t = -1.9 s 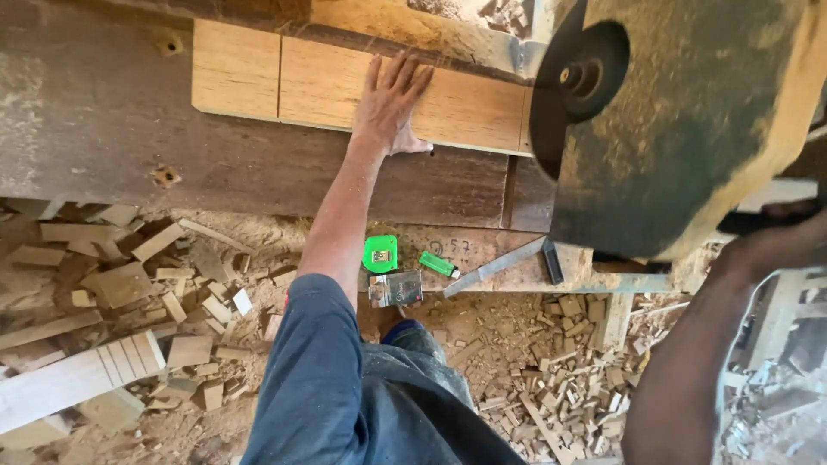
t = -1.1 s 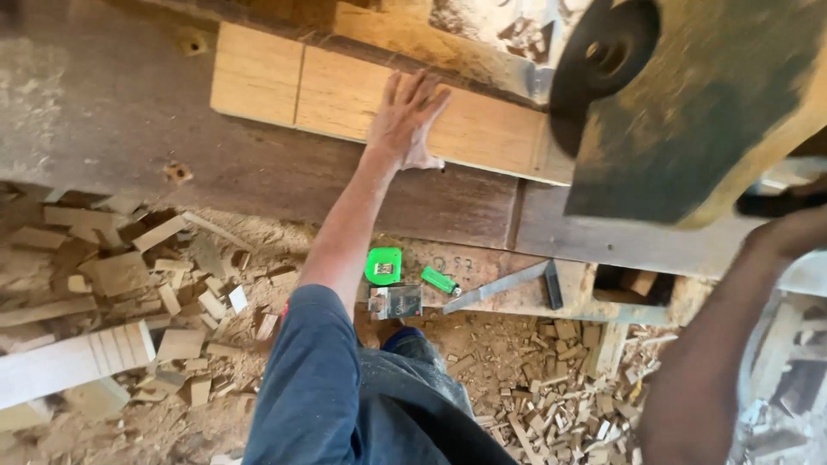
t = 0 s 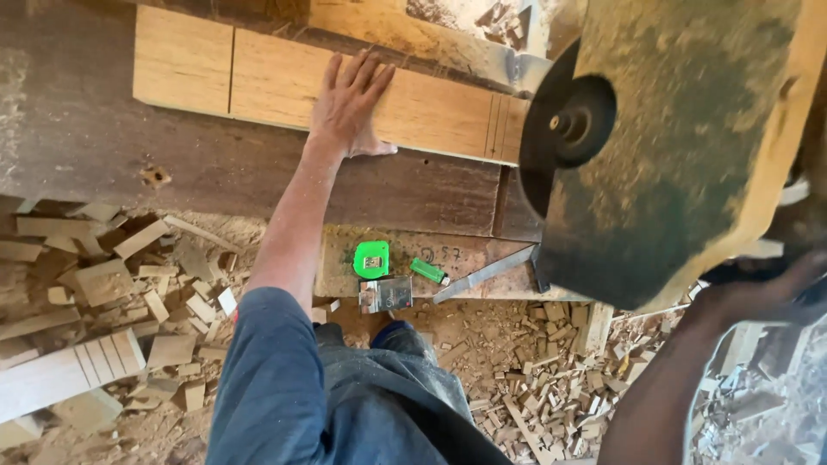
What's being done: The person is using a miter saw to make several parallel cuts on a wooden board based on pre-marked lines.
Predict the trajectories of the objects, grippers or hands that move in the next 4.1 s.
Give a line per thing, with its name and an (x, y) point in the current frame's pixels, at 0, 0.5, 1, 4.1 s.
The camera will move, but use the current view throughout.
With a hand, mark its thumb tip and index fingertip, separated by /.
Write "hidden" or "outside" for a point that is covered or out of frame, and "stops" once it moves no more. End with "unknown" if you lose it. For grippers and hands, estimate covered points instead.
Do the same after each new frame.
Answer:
circular saw head with dusty guard: (672, 149) (677, 112) (676, 31) (653, 127)
right hand: (823, 251)/(801, 265) (826, 210)/(794, 241) outside/(816, 129) (742, 245)/(737, 248)

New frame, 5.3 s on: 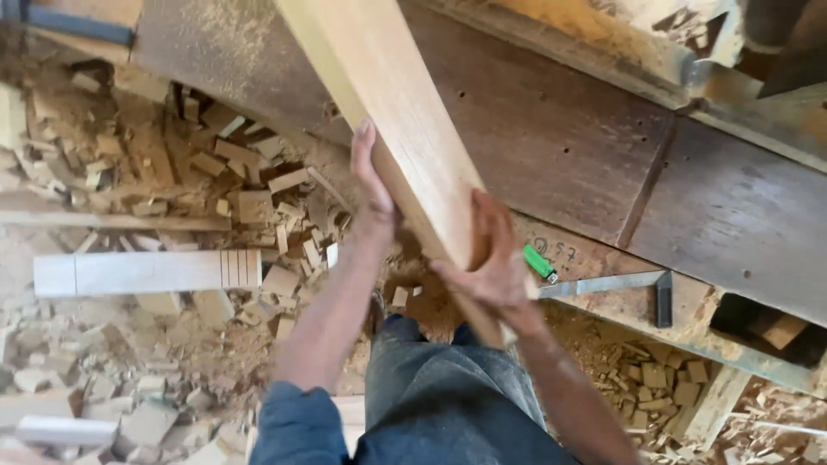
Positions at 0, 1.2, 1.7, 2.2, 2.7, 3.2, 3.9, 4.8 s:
grooved wooden board: (401, 129) (536, 91) (538, 88) (532, 82) (528, 81) (526, 83) (520, 74) (506, 64)
circular saw head with dusty guard: (795, 32) hidden hidden outside outside outside outside outside
left hand: (373, 115)/(383, 106) (554, 151)/(587, 77) (562, 145)/(592, 62) (564, 144)/(591, 64) (550, 138)/(588, 67) (559, 146)/(598, 61) (561, 145)/(590, 60) (549, 137)/(579, 46)

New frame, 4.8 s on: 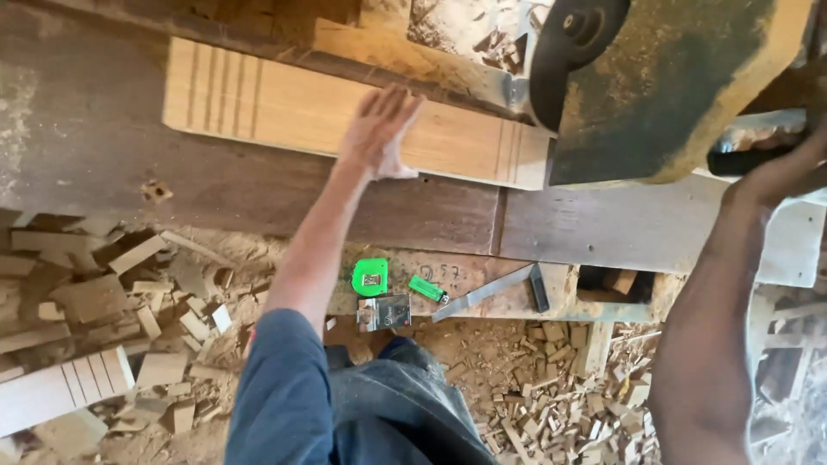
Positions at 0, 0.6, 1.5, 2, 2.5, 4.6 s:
circular saw head with dusty guard: (665, 65) (668, 147) hidden hidden (671, 148) (676, 151)
left hand: (418, 180)/(426, 95) (414, 180)/(419, 100) (412, 178)/(420, 101) (411, 179)/(417, 90) (413, 172)/(419, 88) (412, 146)/(439, 80)
right hand: (825, 130)/(823, 123) (816, 246)/(784, 264) unknown

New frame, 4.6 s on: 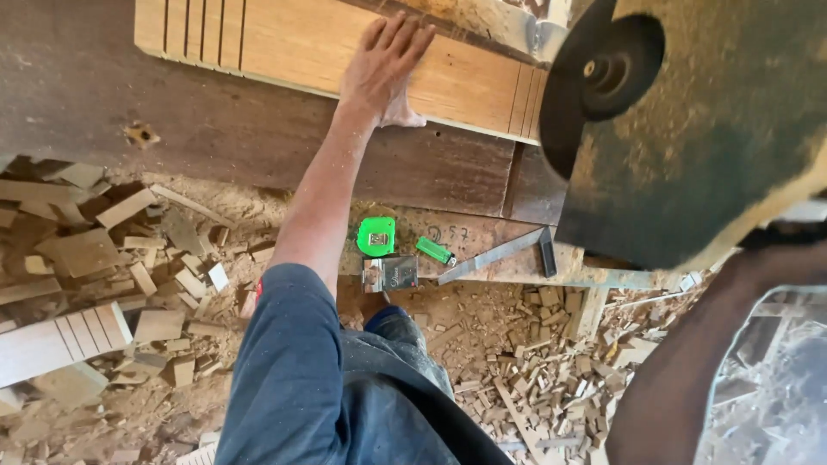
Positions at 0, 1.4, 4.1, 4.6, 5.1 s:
grooved wooden board: (351, 57) (382, 60) (395, 147) (391, 47) (383, 41)
circular saw head with dusty guard: (691, 110) hidden hidden hidden (686, 87)
left hand: (402, 104)/(432, 26) (443, 128)/(460, 33) (427, 168)/(442, 142) (434, 114)/(453, 33) (420, 105)/(451, 21)

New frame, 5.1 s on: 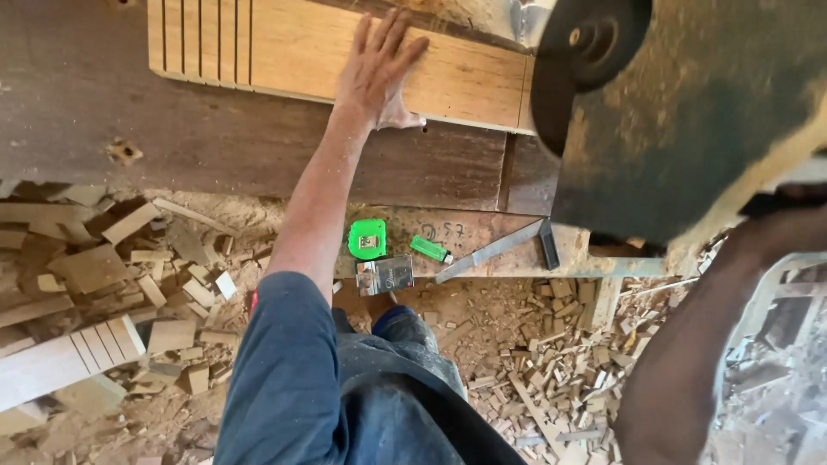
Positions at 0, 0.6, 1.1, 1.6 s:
circular saw head with dusty guard: (678, 84) (689, 67) (695, 78) (700, 87)
left hand: (407, 121)/(430, 36) (399, 117)/(427, 39) (414, 116)/(421, 15) (416, 121)/(420, 24)

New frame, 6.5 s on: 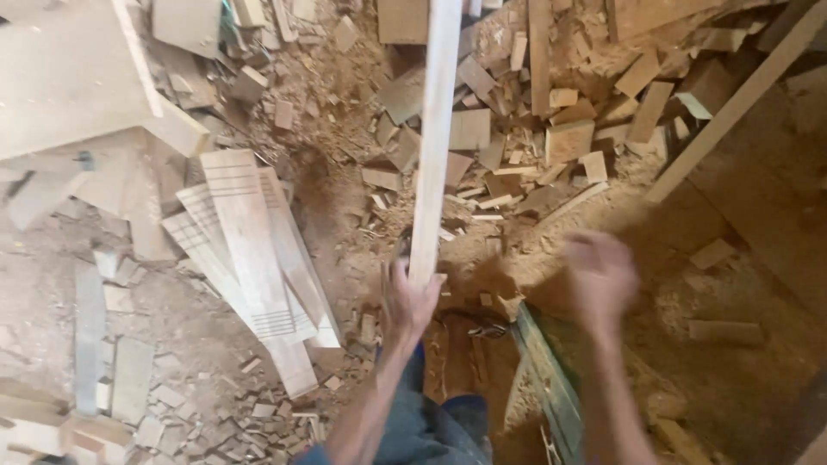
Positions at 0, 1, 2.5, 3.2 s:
grooved wooden board: (437, 129) (635, 346) outside outside
left hand: (431, 274)/(413, 264) (477, 410)/(519, 317) outside outside
right hand: (585, 244)/(583, 234) (642, 423)/(641, 430) outside outside

